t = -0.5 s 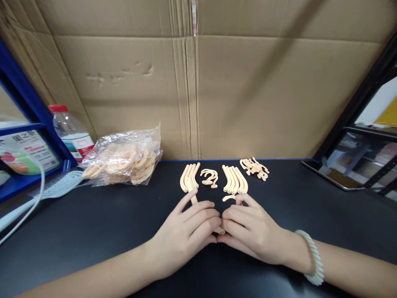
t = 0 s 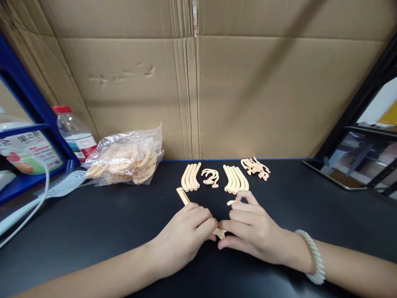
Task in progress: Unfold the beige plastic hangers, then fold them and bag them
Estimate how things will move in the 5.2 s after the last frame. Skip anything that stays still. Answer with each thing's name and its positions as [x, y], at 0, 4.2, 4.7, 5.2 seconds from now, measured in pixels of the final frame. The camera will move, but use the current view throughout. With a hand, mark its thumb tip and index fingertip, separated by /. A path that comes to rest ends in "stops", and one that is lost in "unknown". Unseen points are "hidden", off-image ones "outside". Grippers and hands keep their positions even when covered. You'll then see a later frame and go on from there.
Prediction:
beige plastic hanger arm: [194, 210] [182, 177] hidden hidden
row of beige hanger arms: [190, 177] [190, 177] [188, 174] [186, 169]
row of beige hanger arms: [236, 180] [236, 180] [233, 178] [230, 168]
left hand: [216, 230]/[211, 239] [180, 189]/[186, 186] [200, 208]/[201, 183] [203, 196]/[197, 174]

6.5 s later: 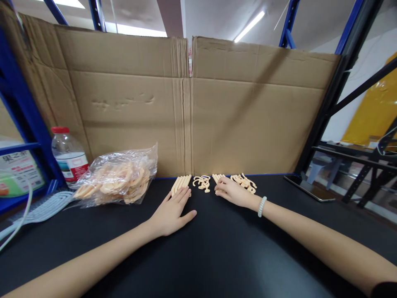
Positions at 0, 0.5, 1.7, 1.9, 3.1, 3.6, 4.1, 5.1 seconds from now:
beige plastic hanger arm: hidden [177, 188] [177, 188] [177, 188] [177, 190] [172, 199] [175, 200] hidden
beige plastic hanger hook: hidden hidden hidden hidden hidden [202, 180] [208, 172] [213, 191]
left hand: [197, 212]/[193, 193] [182, 205]/[185, 195] [180, 212]/[182, 218] [179, 209]/[180, 219] [174, 203]/[179, 195] [176, 204]/[179, 206] [177, 208]/[186, 212] [191, 226]/[206, 194]
right hand: [217, 192]/[216, 193] [211, 211]/[206, 212] [216, 212]/[211, 217] [216, 212]/[211, 217] [216, 211]/[211, 216] [201, 181]/[202, 182] [205, 171]/[206, 175] [212, 202]/[215, 199]

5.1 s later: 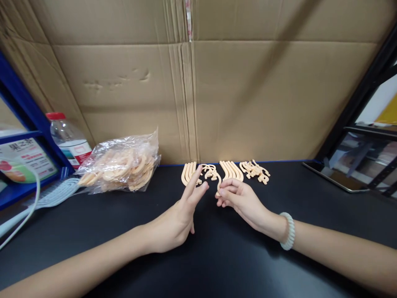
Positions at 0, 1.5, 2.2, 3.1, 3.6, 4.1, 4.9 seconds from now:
beige plastic hanger arm: hidden [190, 204] [190, 204] [187, 195] [185, 193] [179, 195] [179, 200]
beige plastic hanger hook: [219, 180] [220, 187] [222, 188] [220, 187] [219, 186] [212, 184] [202, 199]
beige plastic hanger arm: hidden hidden hidden hidden [236, 171] [229, 169] [220, 180]
left hand: [194, 217]/[210, 184] [205, 208]/[193, 207] [208, 209]/[204, 210] [214, 210]/[208, 205] [211, 206]/[207, 205] [209, 209]/[207, 201] [210, 214]/[205, 209]
right hand: [217, 193]/[221, 189] [215, 202]/[218, 205] [213, 205]/[218, 205] [218, 192]/[218, 194] [228, 181]/[220, 182] [239, 170]/[231, 168] [215, 204]/[216, 195]

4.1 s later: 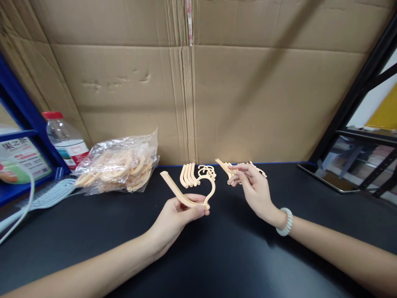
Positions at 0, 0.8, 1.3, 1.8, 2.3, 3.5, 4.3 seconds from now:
beige plastic hanger arm: [179, 195] [180, 200] [180, 200] [181, 200] [180, 200] [189, 202] [192, 200]
beige plastic hanger hook: [212, 185] [201, 199] [199, 199] [201, 201] [202, 196] [218, 183] [217, 185]
beige plastic hanger arm: [228, 170] [219, 180] [224, 188] [223, 198] [215, 191] [234, 200] [232, 197]
left hand: [209, 208]/[206, 201] [209, 214]/[205, 209] [210, 216]/[206, 214] [210, 219]/[205, 216] [209, 215]/[204, 212] [184, 200]/[181, 198] [182, 199]/[180, 201]
right hand: [237, 171]/[230, 168] [214, 204]/[215, 195] [210, 209]/[209, 204] [209, 213]/[209, 212] [208, 212]/[208, 210] [241, 200]/[243, 197] [241, 194]/[237, 196]

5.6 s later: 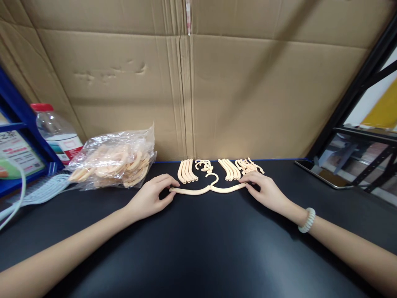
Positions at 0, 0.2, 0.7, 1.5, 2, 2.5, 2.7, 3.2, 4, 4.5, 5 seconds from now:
beige plastic hanger arm: [179, 172] [179, 172] [179, 172] [179, 172] [179, 172] [179, 172] [179, 172] [179, 171] [175, 165] [189, 184] [190, 190]
beige plastic hanger hook: hidden hidden hidden hidden hidden hidden hidden [209, 164] [217, 143] [224, 172] [223, 176]
left hand: [175, 191]/[180, 189] [175, 191]/[179, 189] [174, 191]/[179, 191] [174, 191]/[177, 193] [172, 191]/[175, 192] [171, 185]/[174, 186] [172, 180]/[173, 179] [182, 169]/[180, 164] [182, 163]/[181, 159] [194, 186]/[192, 184] [197, 194]/[191, 193]
right hand: [246, 183]/[239, 183] [246, 183]/[241, 185] [246, 183]/[241, 181] [244, 183]/[242, 185] [248, 182]/[242, 182] [251, 180]/[243, 180] [244, 175]/[237, 175] [206, 165]/[208, 163] [215, 153]/[216, 157] [213, 188]/[215, 188] [217, 189]/[216, 194]

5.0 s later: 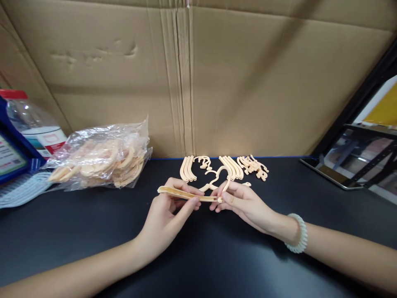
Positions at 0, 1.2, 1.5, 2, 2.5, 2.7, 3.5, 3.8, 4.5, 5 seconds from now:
beige plastic hanger arm: [188, 195] [191, 203] [190, 204] [189, 199] [188, 199] [188, 198] [182, 196] [181, 196] [179, 199] [179, 206]
beige plastic hanger hook: [227, 178] [226, 181] [227, 182] [228, 185] [222, 186] [206, 188] [208, 182] [208, 183] [207, 192] [216, 201]
beige plastic hanger arm: hidden hidden hidden hidden hidden hidden [235, 166] [228, 162] [228, 175] [225, 182]
left hand: [197, 198]/[190, 197] [201, 206]/[200, 205] [201, 208]/[201, 208] [202, 200]/[194, 197] [217, 209]/[205, 199] [219, 212]/[210, 209] [214, 207]/[210, 207] [213, 207]/[209, 205] [214, 211]/[208, 208] [217, 216]/[211, 214]
right hand: [221, 193]/[219, 198] [218, 198]/[222, 202] [218, 200]/[224, 203] [216, 202]/[223, 205] [215, 207]/[216, 205] [223, 186]/[220, 187] [230, 171]/[226, 174] [241, 163]/[233, 163] [221, 201]/[218, 189] [217, 207]/[215, 200]

